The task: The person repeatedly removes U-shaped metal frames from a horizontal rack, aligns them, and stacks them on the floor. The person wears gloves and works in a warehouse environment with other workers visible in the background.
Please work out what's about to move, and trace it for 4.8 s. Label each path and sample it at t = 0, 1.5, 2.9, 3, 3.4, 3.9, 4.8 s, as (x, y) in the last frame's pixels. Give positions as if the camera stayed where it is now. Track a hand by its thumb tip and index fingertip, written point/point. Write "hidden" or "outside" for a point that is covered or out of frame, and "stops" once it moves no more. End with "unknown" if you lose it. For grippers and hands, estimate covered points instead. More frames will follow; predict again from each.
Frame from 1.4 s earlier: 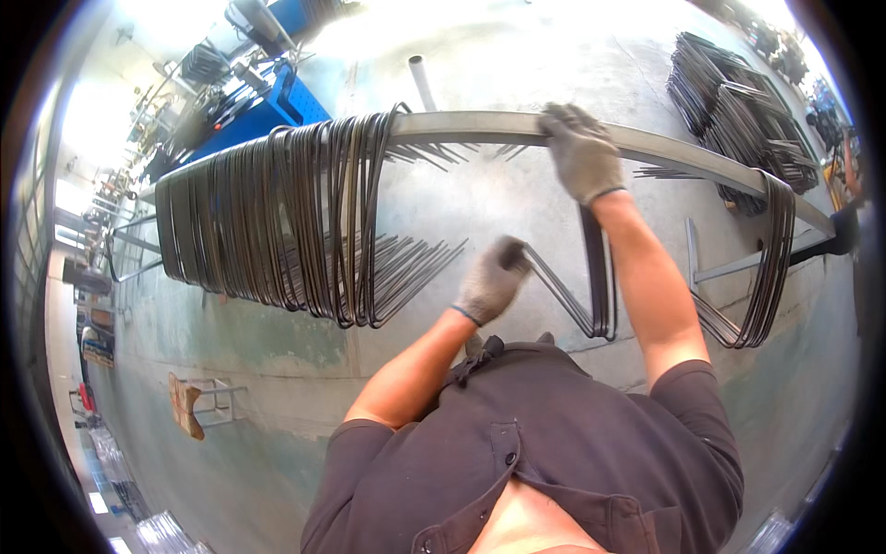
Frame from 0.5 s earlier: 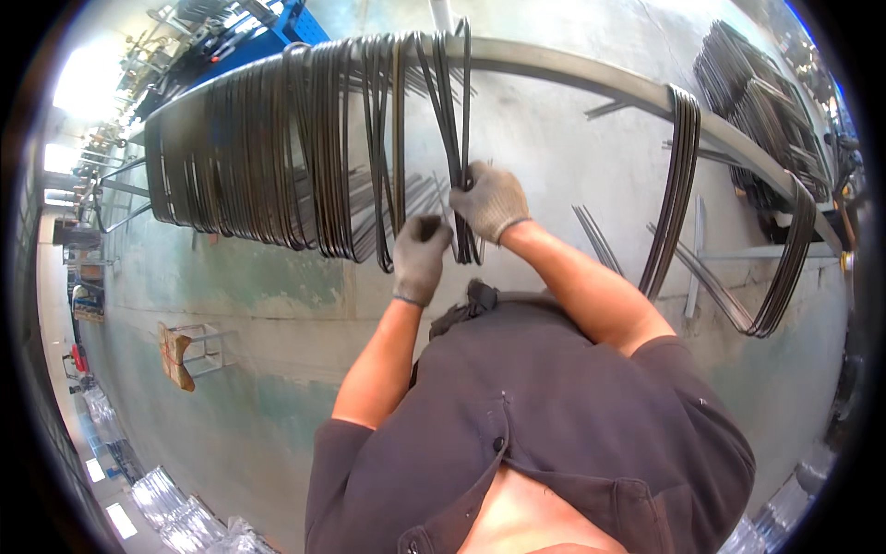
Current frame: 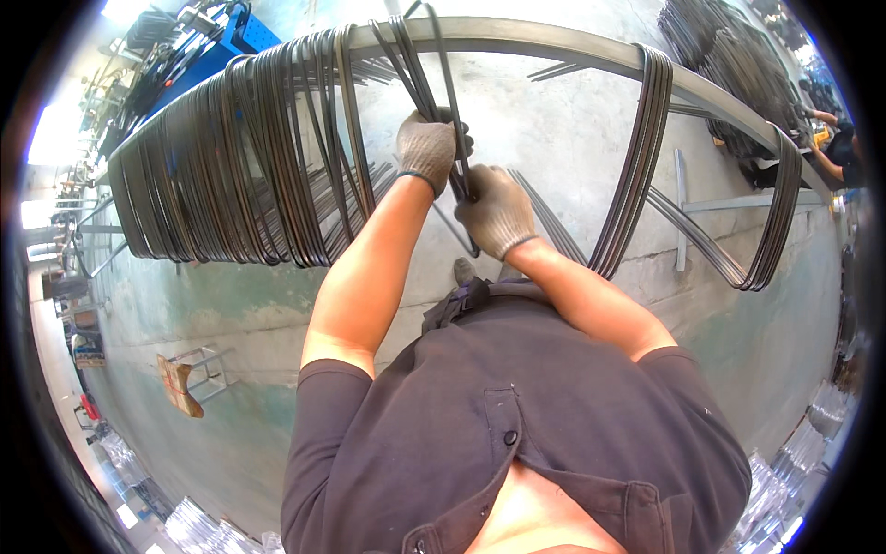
bundle of U-shaped metal frames: (440, 132) (420, 144) (448, 146) (450, 147) (451, 147) (453, 150) (417, 170)
left hand: (457, 123)/(452, 118) (420, 187)/(426, 181) (438, 182)/(439, 182) (428, 179)/(424, 172) (419, 173)/(410, 164) (438, 183)/(438, 186) (407, 234)/(413, 229)
right hand: (469, 201)/(468, 187) (416, 241)/(415, 224) (438, 234)/(446, 224) (441, 233)/(451, 223) (439, 216)/(443, 224) (459, 206)/(466, 208) (371, 46)/outside

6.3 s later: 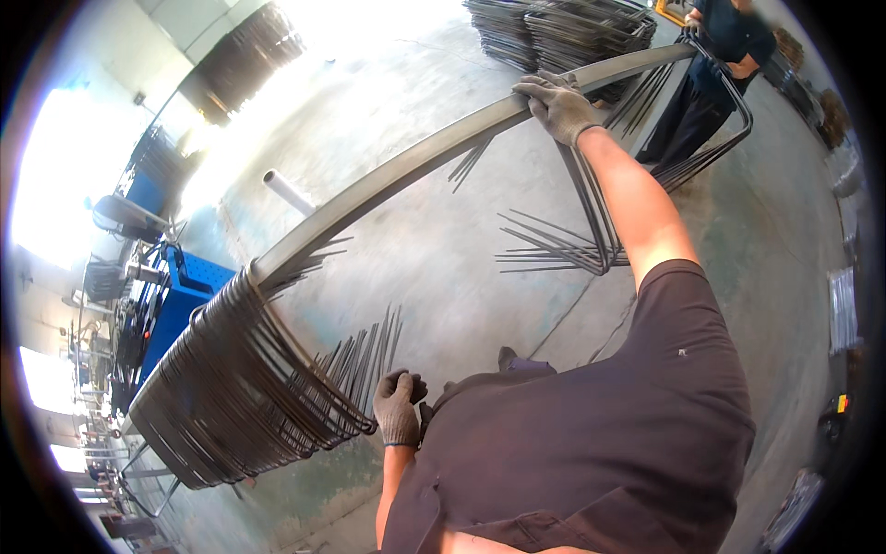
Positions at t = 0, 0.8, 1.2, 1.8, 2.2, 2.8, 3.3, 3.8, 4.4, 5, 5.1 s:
bundle of U-shaped metal frames: (598, 187) (683, 138) (676, 113) stops
bundle of U-shaped metal frames: (584, 191) (676, 143) (672, 117) stops
bundle of U-shaped metal frames: hidden hidden hidden (311, 345) (334, 335) (326, 315) (342, 324) (336, 328) (323, 341) (486, 245) (516, 224)
left hand: (403, 376)/(406, 372) (424, 351)/(425, 352) (340, 379)/(334, 374) (220, 279)/(219, 280) (226, 268)/(228, 270) (226, 269)/(229, 273) (225, 275)/(228, 280) stops
right hand: (531, 98)/(519, 88) (638, 71)/(622, 59) (512, 138)/(525, 120) (341, 408)/(349, 383) (374, 394)/(374, 380) (333, 330)/(336, 327) (351, 346)/(349, 337) (321, 308)/(343, 266) (265, 263)/(269, 241) (400, 157)/(391, 147) (432, 139)/(423, 128)

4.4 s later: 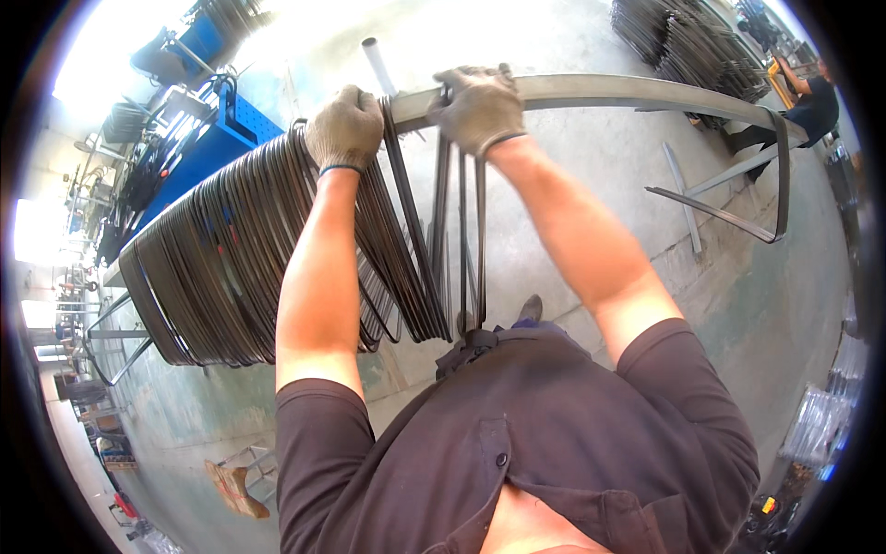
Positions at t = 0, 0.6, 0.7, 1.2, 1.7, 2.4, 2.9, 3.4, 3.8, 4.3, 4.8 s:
bundle of U-shaped metal frames: (464, 208) (650, 188) (671, 184) (712, 176) (699, 177) (699, 177) (699, 177) (704, 175) (704, 171) (743, 183) (760, 177)
bundle of U-shaped metal frames: hidden (410, 228) (410, 228) (410, 228) (391, 226) (480, 204) (634, 180) (704, 166) (716, 169) (749, 177) (760, 171)
left hand: (365, 93)/(358, 104) (365, 94)/(360, 105) (368, 96)/(362, 101) (355, 103)/(356, 97) (339, 100)/(345, 90) (344, 97)/(348, 90) (335, 107)/(336, 103) (337, 110)/(334, 109) (330, 107)/(327, 112) (317, 114)/(313, 122) (310, 119)/(307, 127)
right hand: (438, 95)/(443, 77) (614, 77)/(602, 63) (638, 80)/(629, 66) (687, 88)/(687, 68) (368, 218)/(373, 214) (449, 193)/(453, 196) (600, 169)/(609, 163) (665, 116)/(698, 102) (694, 89)/(711, 89) (716, 94)/(728, 89) (736, 100)/(746, 96)

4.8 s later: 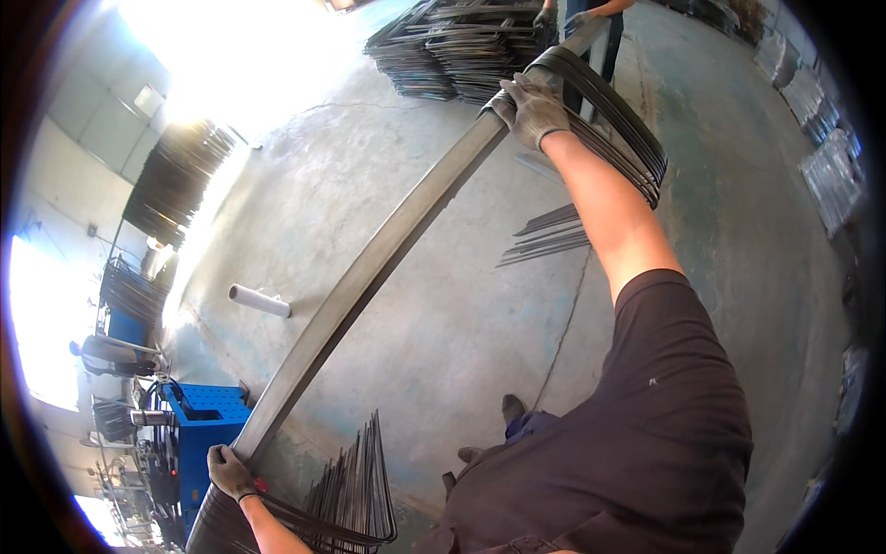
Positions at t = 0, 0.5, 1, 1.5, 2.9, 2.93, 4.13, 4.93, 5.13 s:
bundle of U-shaped metal frames: (592, 143) (590, 137) (590, 142) (591, 126) (584, 159) stops
bundle of U-shaped metal frames: hidden hidden hidden (318, 505) (334, 464) (337, 461) (396, 388) (403, 388) (405, 388)
bundle of U-shaped metal frames: hidden hidden hidden hidden (282, 519) (282, 519) (300, 506) stops
left hand: (221, 447)/(225, 451) (222, 447)/(224, 451) (223, 447)/(226, 449) (230, 437)/(233, 438) (285, 514)/(269, 513) (286, 513)/(269, 513) (286, 490)/(266, 486) (252, 479)/(237, 483) (249, 475)/(232, 477)
right hand: (496, 103)/(507, 79) (501, 99)/(512, 78) (501, 97)/(509, 77) (503, 97)/(524, 66) (312, 471)/(315, 463) (315, 465)/(318, 457) (373, 397)/(376, 386) (381, 396)/(383, 384) (383, 398)/(384, 387)

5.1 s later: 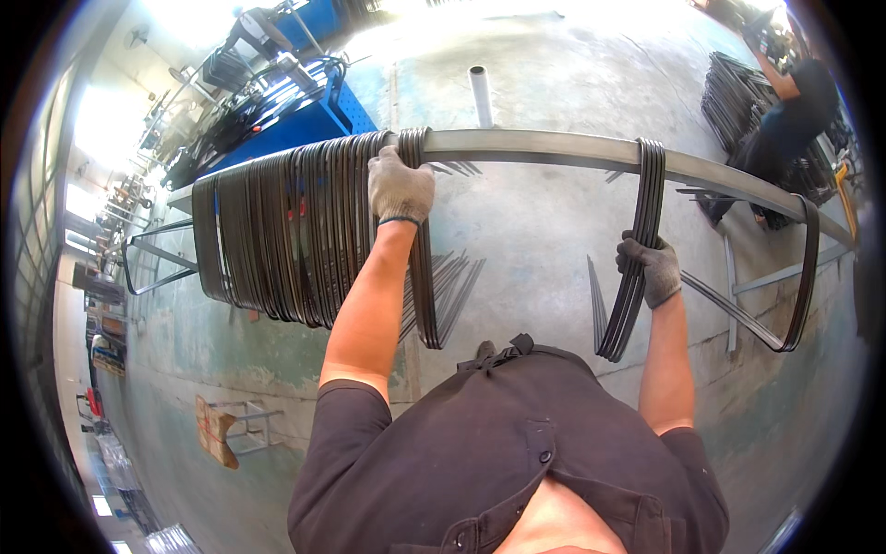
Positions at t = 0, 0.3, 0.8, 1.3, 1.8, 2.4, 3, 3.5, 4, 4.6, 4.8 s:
bundle of U-shaped metal frames: (810, 274) (810, 274) (810, 274) (810, 274) (808, 265) (832, 272) (844, 273) (844, 274) stops
bundle of U-shaped metal frames: (806, 274) (806, 274) (806, 274) (806, 274) (802, 263) (829, 271) (842, 272) (842, 274) (844, 274) stops
bundle of U-shaped metal frames: (642, 252) (636, 246) (645, 252) (701, 271) (788, 273) (825, 269) (833, 277) (847, 282) (852, 284) (852, 291) (828, 286)
bundle of U-shaped metal frames: (419, 242) (500, 238) (602, 248) (673, 268) (772, 271) (818, 270) (830, 280) (843, 282) (847, 282) (844, 288) (821, 286)
left hand: (425, 166)/(397, 152) (506, 166)/(477, 151) (604, 152)/(583, 125) (668, 156)/(655, 134) (747, 186)/(739, 174) (777, 201)/(772, 184) (790, 201)/(783, 185) (802, 207)/(797, 199) (804, 209)/(799, 199) (791, 236)/(793, 220) (722, 289)/(718, 279)
right hand: (625, 239)/(625, 236) (618, 240)/(618, 236) (621, 262)/(622, 262) (700, 255)/(709, 249) (793, 191)/(800, 184) (821, 211)/(823, 207) (837, 221)/(839, 216) (837, 221)/(839, 215) (836, 220)/(838, 215) (798, 204)/(804, 188) (801, 199)/(800, 189)

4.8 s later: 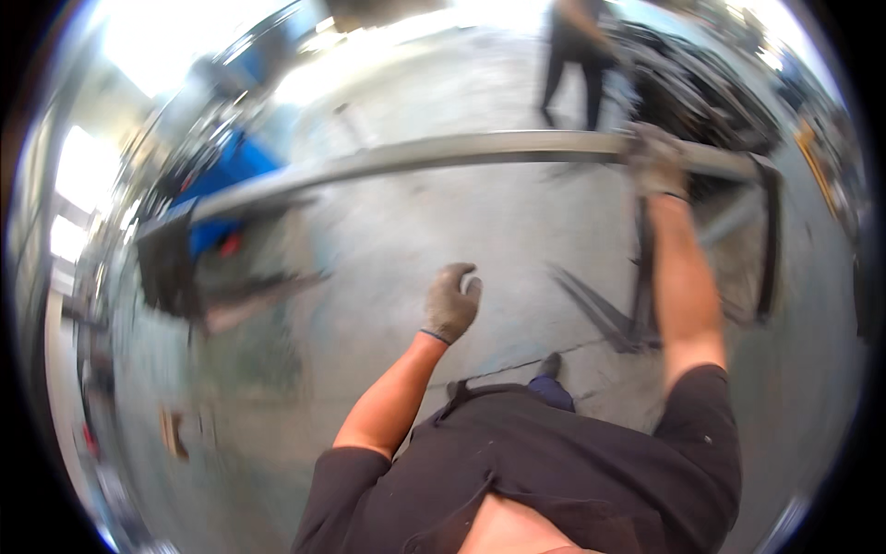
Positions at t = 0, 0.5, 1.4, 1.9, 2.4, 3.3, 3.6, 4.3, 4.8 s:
bundle of U-shaped metal frames: (651, 249) (628, 216) (391, 226) stops
bundle of U-shaped metal frames: (642, 252) (625, 223) (414, 228) stops
bundle of U-shaped metal frames: hidden (196, 276) (207, 265) (214, 270) (249, 261) (259, 261) (257, 263) (296, 263) (297, 262)
bundle of U-shaped metal frames: hidden hidden (199, 268) (199, 268) (201, 272) (233, 268) (245, 269) (258, 266) (261, 266)
left hand: (473, 281)/(469, 270) (290, 376)/(290, 374) (203, 305)/(203, 300) (196, 294)/(195, 289) (186, 236)/(182, 230) (209, 211)/(210, 204) (224, 207)/(222, 200) (253, 287)/(260, 281) (255, 288)/(259, 284)
right hand: (629, 139)/(629, 126) (553, 124)/(570, 106) (191, 223)/(201, 200) (207, 216)/(217, 193) (246, 202)/(253, 178) (251, 205)/(253, 181) (251, 204)/(253, 177) (258, 288)/(274, 287) (266, 278)/(277, 275)

